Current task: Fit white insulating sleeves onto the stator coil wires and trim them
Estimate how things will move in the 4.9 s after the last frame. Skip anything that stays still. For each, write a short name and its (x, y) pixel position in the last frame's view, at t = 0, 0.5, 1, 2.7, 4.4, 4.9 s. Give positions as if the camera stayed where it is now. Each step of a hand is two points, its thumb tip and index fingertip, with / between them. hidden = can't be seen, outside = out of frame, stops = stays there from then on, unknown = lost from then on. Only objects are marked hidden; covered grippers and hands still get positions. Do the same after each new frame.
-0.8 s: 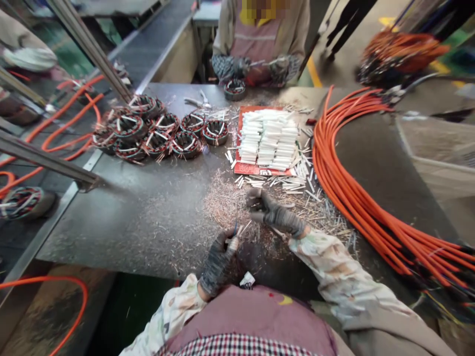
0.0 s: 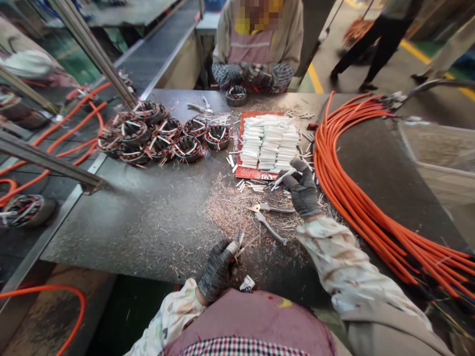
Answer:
stator coil with copper wires: (236, 269) (241, 280) (234, 281) (196, 244) (194, 250) (193, 252)
white insulating sleeve: (284, 177) (260, 204) (234, 249) hidden hidden hidden
left hand: (242, 241)/(239, 252) (245, 254)/(241, 266) (232, 251)/(245, 264) (184, 247)/(188, 241) (208, 275)/(211, 274) (208, 271)/(209, 272)
right hand: (282, 175)/(289, 161) (261, 202)/(264, 189) (233, 248)/(218, 233) (197, 243)/(209, 209) (222, 262)/(225, 276) (216, 296)/(225, 275)

